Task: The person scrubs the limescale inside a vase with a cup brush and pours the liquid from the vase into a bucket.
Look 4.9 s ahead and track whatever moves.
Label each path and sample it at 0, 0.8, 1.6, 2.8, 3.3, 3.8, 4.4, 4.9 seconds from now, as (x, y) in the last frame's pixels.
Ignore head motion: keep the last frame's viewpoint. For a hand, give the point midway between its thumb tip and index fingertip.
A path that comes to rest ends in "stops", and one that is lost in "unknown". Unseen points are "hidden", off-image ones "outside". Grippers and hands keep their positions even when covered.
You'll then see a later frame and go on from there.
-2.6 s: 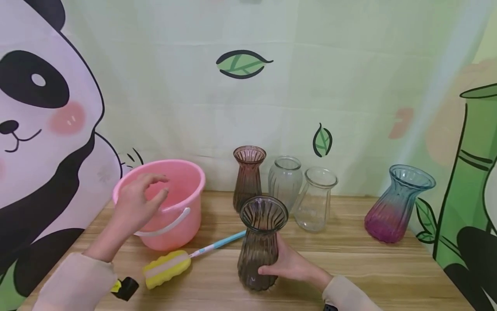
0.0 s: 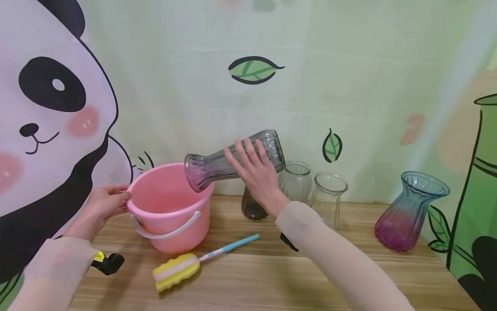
smoky gray ribbed glass vase: (235, 161) (239, 167) (247, 194) (286, 236) (309, 240) (349, 234) (366, 213) (366, 201)
left hand: (138, 186) (136, 185) (231, 192) (275, 224) (282, 235) (272, 241) (263, 244) (263, 249)
right hand: (237, 157) (238, 164) (247, 195) (281, 227) (305, 232) (339, 229) (354, 212) (355, 202)

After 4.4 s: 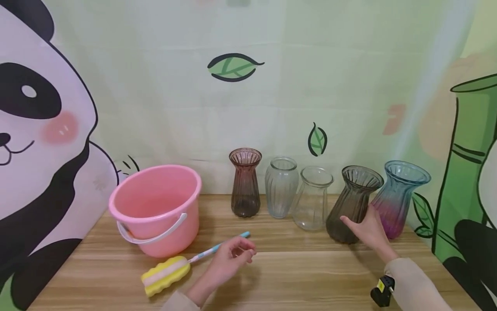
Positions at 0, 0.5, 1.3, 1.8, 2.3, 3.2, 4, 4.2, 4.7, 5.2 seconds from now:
smoky gray ribbed glass vase: (352, 205) (351, 193) stops
blue and purple glass vase: (396, 200) (396, 200) (396, 200) (396, 200) (392, 201) (387, 218) (322, 238) (305, 240) (272, 242) (255, 240)
left hand: (252, 243) (252, 247) (250, 250) (249, 251) (251, 252) (274, 252) (296, 240) (289, 239) (263, 240) (248, 238)
right hand: (342, 205) (343, 195) (367, 197) (389, 195) (386, 191) (379, 209) (315, 224) (298, 228) (267, 228) (254, 227)

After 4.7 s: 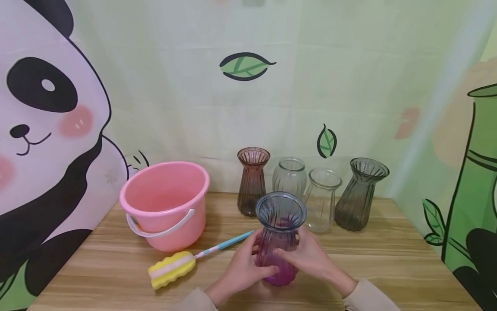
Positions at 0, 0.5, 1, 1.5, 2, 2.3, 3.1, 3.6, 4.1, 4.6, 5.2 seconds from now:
blue and purple glass vase: (279, 241) (262, 239) stops
yellow sponge cup brush with blue handle: (200, 255) (200, 255) (200, 255) (200, 255) (198, 254) (197, 250) (200, 225) (184, 202) (174, 172) (208, 177) (241, 175)
left hand: (270, 239) (254, 237) (246, 238) (240, 232) (241, 233) (243, 223) (216, 177) (145, 168) (110, 159) (160, 139) (224, 126)
right hand: (274, 227) (260, 226) (261, 228) (263, 236) stops

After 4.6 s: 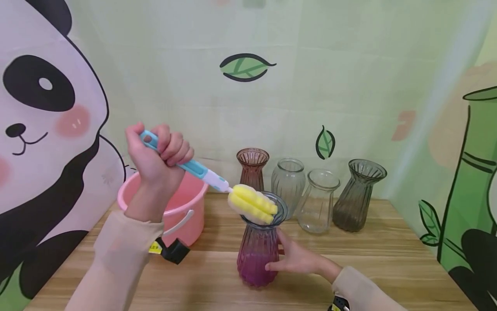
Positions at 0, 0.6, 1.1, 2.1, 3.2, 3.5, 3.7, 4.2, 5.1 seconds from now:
yellow sponge cup brush with blue handle: (210, 177) (243, 176) (261, 194) (263, 233) (263, 217) (263, 234) (263, 235) (263, 226) (261, 203)
left hand: (161, 139) (225, 127) (259, 146) (268, 186) (263, 172) (266, 187) (267, 188) (264, 177) (258, 156)

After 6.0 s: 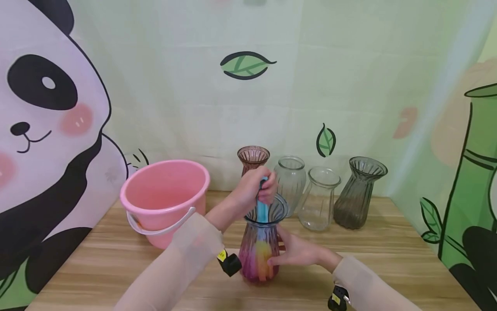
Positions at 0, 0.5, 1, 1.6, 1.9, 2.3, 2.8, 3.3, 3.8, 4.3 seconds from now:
yellow sponge cup brush with blue handle: (262, 227) (262, 189) (262, 192) (264, 226) (264, 233) (263, 231) (262, 193) (264, 213) (265, 232) (265, 221)
left hand: (264, 176) (263, 135) (261, 140) (265, 176) (267, 183) (264, 180) (263, 143) (263, 162) (268, 184) (266, 170)

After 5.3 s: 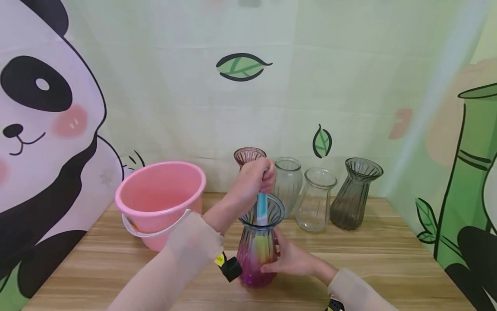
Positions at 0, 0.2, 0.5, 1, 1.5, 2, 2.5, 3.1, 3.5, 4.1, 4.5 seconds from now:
yellow sponge cup brush with blue handle: (262, 220) (262, 234) (262, 236) (259, 209) (258, 199) (261, 234) (261, 235) (255, 201) (247, 187) (224, 175) (172, 160)
left hand: (263, 170) (265, 182) (265, 185) (261, 157) (258, 149) (263, 182) (263, 184) (251, 150) (232, 133) (187, 122) (110, 111)

